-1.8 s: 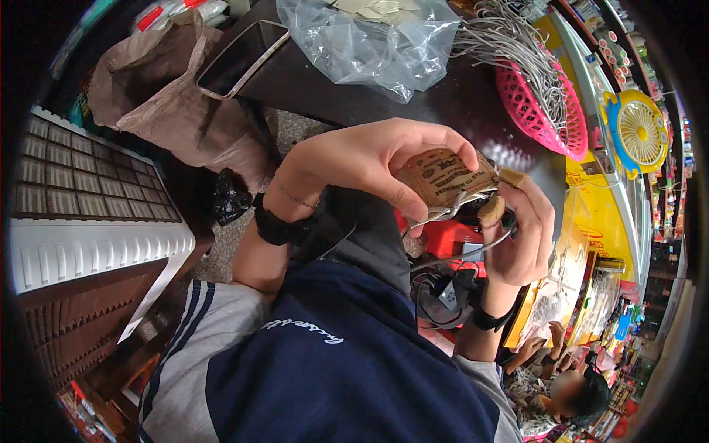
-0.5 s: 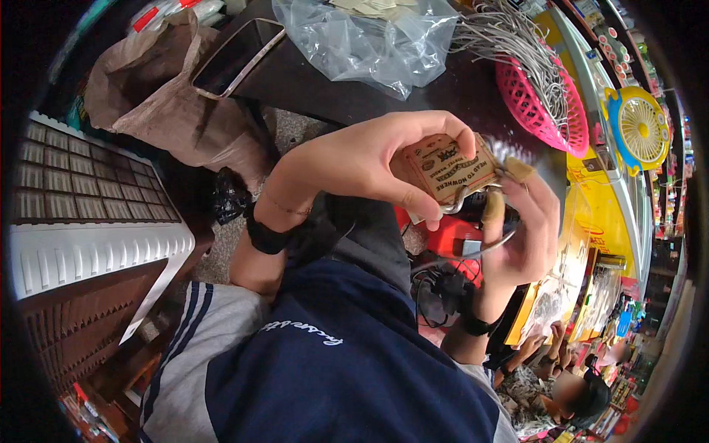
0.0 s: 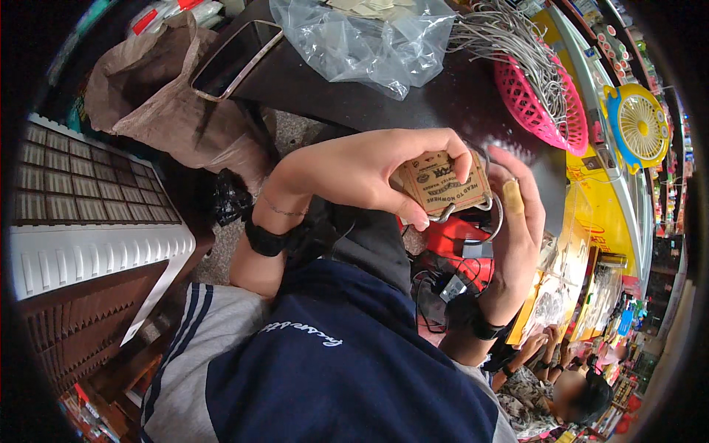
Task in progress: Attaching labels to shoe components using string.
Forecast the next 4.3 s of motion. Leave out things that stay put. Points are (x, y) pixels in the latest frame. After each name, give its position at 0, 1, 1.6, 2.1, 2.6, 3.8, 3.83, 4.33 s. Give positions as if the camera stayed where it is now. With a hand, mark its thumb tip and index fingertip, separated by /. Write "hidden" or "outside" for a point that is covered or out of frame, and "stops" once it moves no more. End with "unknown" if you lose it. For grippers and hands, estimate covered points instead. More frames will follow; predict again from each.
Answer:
laced brown cardboard tag: (445, 183) (440, 123) (444, 145) (452, 162) (424, 194) hidden hidden (420, 200)
grey string: (498, 216) (515, 154) (509, 141) (485, 147) (521, 150) (495, 144) (494, 154) (514, 176)
left hand: (425, 232)/(456, 181) (417, 146)/(451, 101) (440, 199)/(449, 138) (448, 200)/(461, 171) (425, 209)/(458, 198) (435, 189)/(445, 180) (433, 192)/(443, 184) (428, 222)/(447, 207)
right hand: (504, 179)/(494, 153) (489, 216)/(500, 199) (496, 179)/(481, 157) (485, 173)/(477, 169) (515, 157)/(496, 163) (489, 151)/(474, 145) (503, 149)/(485, 142) (568, 158)/(552, 136)

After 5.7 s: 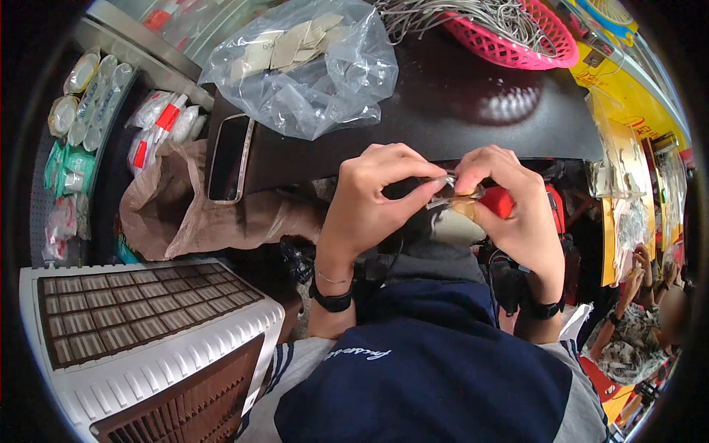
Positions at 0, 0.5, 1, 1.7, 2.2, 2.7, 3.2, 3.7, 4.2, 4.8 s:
laced brown cardboard tag: (456, 225) (468, 245) (451, 244) (409, 254) (413, 247) (427, 253) (642, 176) hidden hidden hidden
grey string: (449, 188) (446, 193) (443, 192) (414, 193) (386, 183) (365, 181) hidden hidden hidden hidden
left hand: (426, 187)/(434, 175) (440, 190)/(446, 164) (430, 190)/(431, 158) (403, 157)/(360, 116) (352, 148)/(302, 127) (310, 147)/(274, 134) (371, 191)/(338, 106) (363, 165)/(353, 119) (350, 162)/(342, 123) (299, 65)/(277, 54)
right hand: (468, 203)/(466, 188) (464, 188)/(481, 172) (455, 193)/(467, 179) (427, 224)/(423, 204) (410, 225)/(408, 188) (420, 225)/(419, 201) (656, 166)/(658, 165) (619, 135)/(618, 128) (552, 49)/(550, 43) (543, 50)/(547, 47)

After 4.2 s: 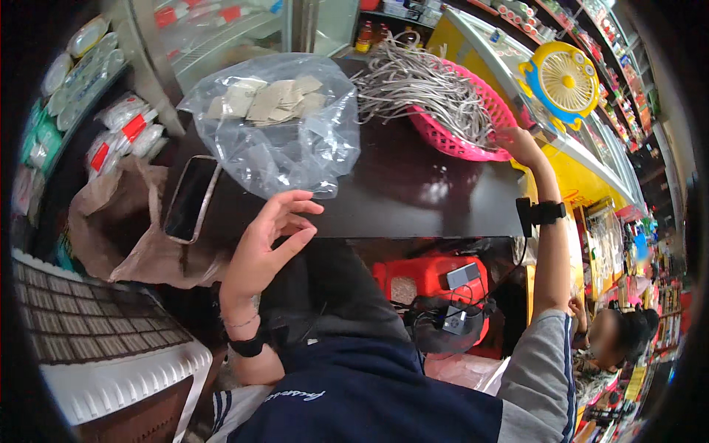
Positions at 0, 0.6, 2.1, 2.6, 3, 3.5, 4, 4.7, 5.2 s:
cream punched card: hidden hidden (339, 187) (366, 199) (365, 201) (350, 193) (352, 194) (403, 183) (373, 222)
brown printed label: hidden hidden (481, 113) (480, 120) (471, 135) (477, 121) (511, 120) (387, 208) (387, 231)
left hand: (311, 232)/(309, 196) (272, 123)/(255, 106) (314, 199)/(313, 191) (348, 209)/(336, 190) (347, 213)/(347, 206) (335, 209)/(329, 196) (335, 208)/(324, 182) (366, 218)/(359, 191) (369, 232)/(366, 212)
right hand: (496, 139)/(496, 133) (488, 138)/(492, 136) (491, 128)/(487, 119) (485, 128)/(487, 122) (485, 146)/(490, 137) (477, 139)/(484, 135) (503, 139)/(503, 143) (396, 228)/(387, 252) (402, 261)/(392, 225)

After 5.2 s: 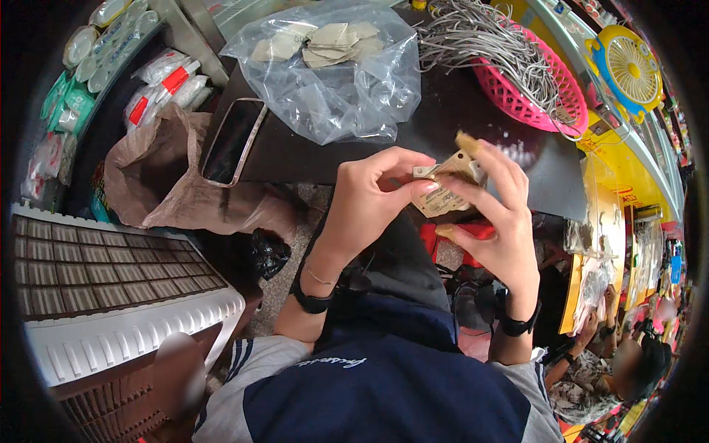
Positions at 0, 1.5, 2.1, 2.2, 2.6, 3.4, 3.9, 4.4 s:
cream punched card: (434, 174) (439, 204) (434, 209) (434, 208) (441, 196) (411, 168) (419, 188) (429, 197)
brown printed label: (449, 186) (447, 204) (444, 209) (444, 207) (450, 196) (406, 153) (416, 175) (427, 185)
grey string: hidden hidden hidden hidden hidden hidden (556, 126) (515, 160)
left hand: (429, 185)/(427, 162) (441, 264)/(453, 160) (430, 264)/(450, 164) (433, 265)/(450, 162) (450, 239)/(456, 144) (400, 157)/(413, 127) (410, 177)/(427, 148) (420, 187)/(445, 153)
right hand: (460, 224)/(456, 179) (445, 248)/(456, 199) (449, 255)/(456, 204) (451, 254)/(456, 204) (447, 240)/(459, 193) (556, 148)/(579, 131) (558, 146)/(558, 134) (480, 232)/(472, 212)

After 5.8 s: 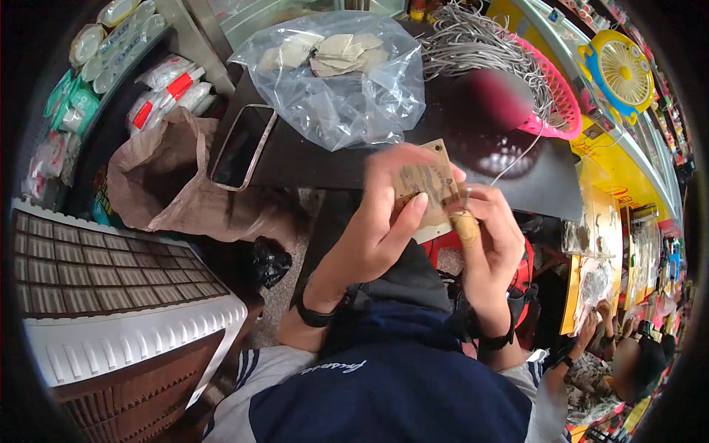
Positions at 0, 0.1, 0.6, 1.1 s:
cream punched card: (429, 205) (430, 196) (419, 188) (417, 187)
brown printed label: (427, 188) (427, 183) (410, 178) (409, 176)
left hand: (420, 197)/(436, 144) (422, 196)/(444, 157) (438, 207)/(428, 151) (438, 208)/(426, 150)
right hand: (455, 218)/(455, 204) (475, 209)/(473, 192) (475, 216)/(475, 195) (472, 216)/(463, 203)

